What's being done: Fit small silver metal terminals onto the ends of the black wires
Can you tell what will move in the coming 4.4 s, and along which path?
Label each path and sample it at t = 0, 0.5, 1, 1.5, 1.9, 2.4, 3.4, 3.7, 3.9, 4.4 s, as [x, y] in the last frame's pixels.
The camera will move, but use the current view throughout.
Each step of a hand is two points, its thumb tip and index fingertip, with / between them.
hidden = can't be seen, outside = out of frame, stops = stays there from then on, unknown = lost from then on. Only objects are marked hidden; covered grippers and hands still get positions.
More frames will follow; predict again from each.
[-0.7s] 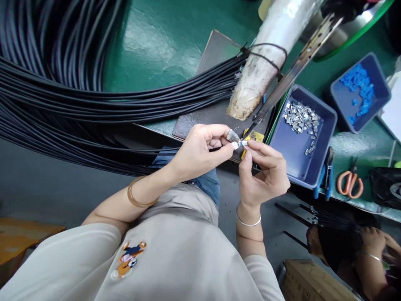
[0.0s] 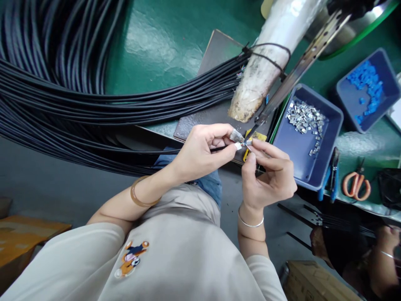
black cable with metal connector end: [218, 149] [217, 148] [217, 146] [215, 147] [217, 148] [219, 147] [220, 147] [218, 148] [218, 149] [218, 177]
left hand: [239, 148]/[235, 152] [239, 148]/[236, 153] [241, 145]/[237, 152] [240, 147]/[236, 152] [243, 153]/[235, 156] [242, 146]/[238, 151] [244, 146]/[239, 151] [241, 148]/[238, 153] [241, 149]/[238, 154] [229, 183]/[234, 185]
right hand: [247, 155]/[252, 158] [246, 155]/[251, 158] [246, 154]/[251, 157] [245, 155]/[249, 161] [246, 157]/[251, 161] [248, 154]/[252, 155] [245, 152]/[248, 153] [245, 154]/[248, 159] [245, 155]/[249, 160] [303, 211]/[304, 205]

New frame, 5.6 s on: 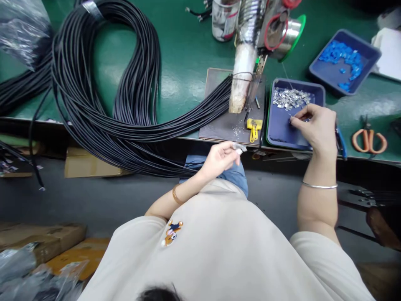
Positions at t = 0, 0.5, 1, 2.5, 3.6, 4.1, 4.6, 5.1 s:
black cable with metal connector end: [229, 152] [228, 141] [229, 143] [232, 146] [228, 143] [229, 144] [227, 144] [237, 160]
thin silver solder wire: [289, 87] hidden hidden hidden hidden hidden hidden [279, 88]
left hand: [244, 151]/[241, 152] [245, 139]/[238, 141] [243, 142]/[243, 143] [243, 143]/[243, 144] [242, 142]/[239, 146] [243, 139]/[237, 149] [242, 142]/[235, 148] [249, 162]/[248, 165]
right hand: [289, 121]/[295, 121] [254, 138]/[251, 138] [247, 139]/[245, 139] [262, 133]/[256, 138] [247, 140]/[243, 140] [244, 141]/[244, 145] [242, 141]/[241, 144] [277, 132]/[277, 132]

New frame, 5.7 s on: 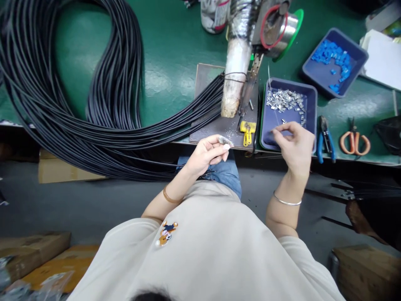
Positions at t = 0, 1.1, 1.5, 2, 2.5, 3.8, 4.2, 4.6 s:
black cable with metal connector end: [217, 148] [224, 150] [223, 150] [224, 154] [226, 152] [223, 143] [221, 145] [221, 141]
thin silver solder wire: [272, 96] hidden hidden hidden [279, 97] [265, 117] hidden hidden
left hand: [233, 146]/[230, 147] [243, 152]/[235, 149] [242, 154]/[234, 150] [243, 160]/[235, 154] [242, 155]/[238, 155] [240, 142]/[231, 144] [241, 142]/[232, 144] [239, 136]/[231, 145]
right hand: [274, 132]/[274, 133] [243, 146]/[244, 143] [243, 147]/[244, 145] [244, 148]/[241, 146] [287, 123]/[289, 126] [270, 136]/[272, 139] [243, 150]/[245, 149] [241, 146]/[242, 147]

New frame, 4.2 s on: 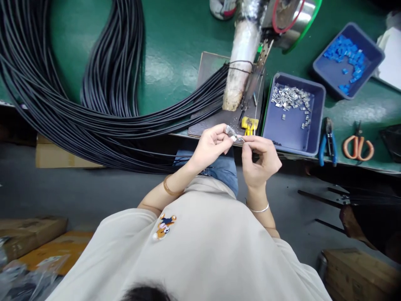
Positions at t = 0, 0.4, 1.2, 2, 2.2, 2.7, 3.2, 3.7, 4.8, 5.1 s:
black cable with metal connector end: [221, 140] [221, 136] [223, 130] [222, 127] [222, 129] [223, 128] [222, 129] [221, 130] [221, 134] [222, 133]
left hand: [241, 137]/[232, 140] [240, 132]/[231, 141] [244, 127]/[235, 133] [247, 123]/[235, 130] [244, 125]/[234, 132] [245, 124]/[234, 132] [242, 128]/[234, 132] [238, 129]/[233, 133] [235, 134]/[228, 139] [238, 133]/[231, 139]
right hand: [243, 146]/[245, 145] [241, 143]/[242, 144] [243, 137]/[243, 140] [242, 135]/[242, 139] [242, 136]/[242, 140] [242, 135]/[241, 139] [242, 134]/[242, 137] [241, 135]/[242, 138] stops

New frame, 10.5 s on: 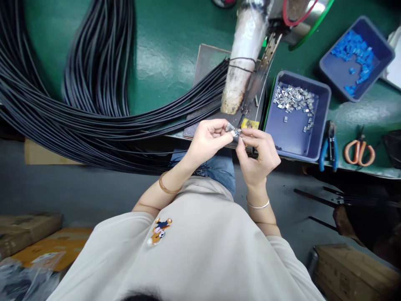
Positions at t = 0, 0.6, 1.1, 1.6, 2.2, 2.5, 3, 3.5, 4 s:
black cable with metal connector end: [220, 135] [216, 143] [219, 146] stops
left hand: [233, 136]/[229, 141] [231, 144]/[226, 148] [231, 146]/[227, 151] [234, 146]/[226, 150] [235, 146]/[226, 150] [235, 146]/[225, 149] stops
right hand: [241, 141]/[240, 142] [234, 153]/[232, 153] [241, 144]/[243, 146] stops

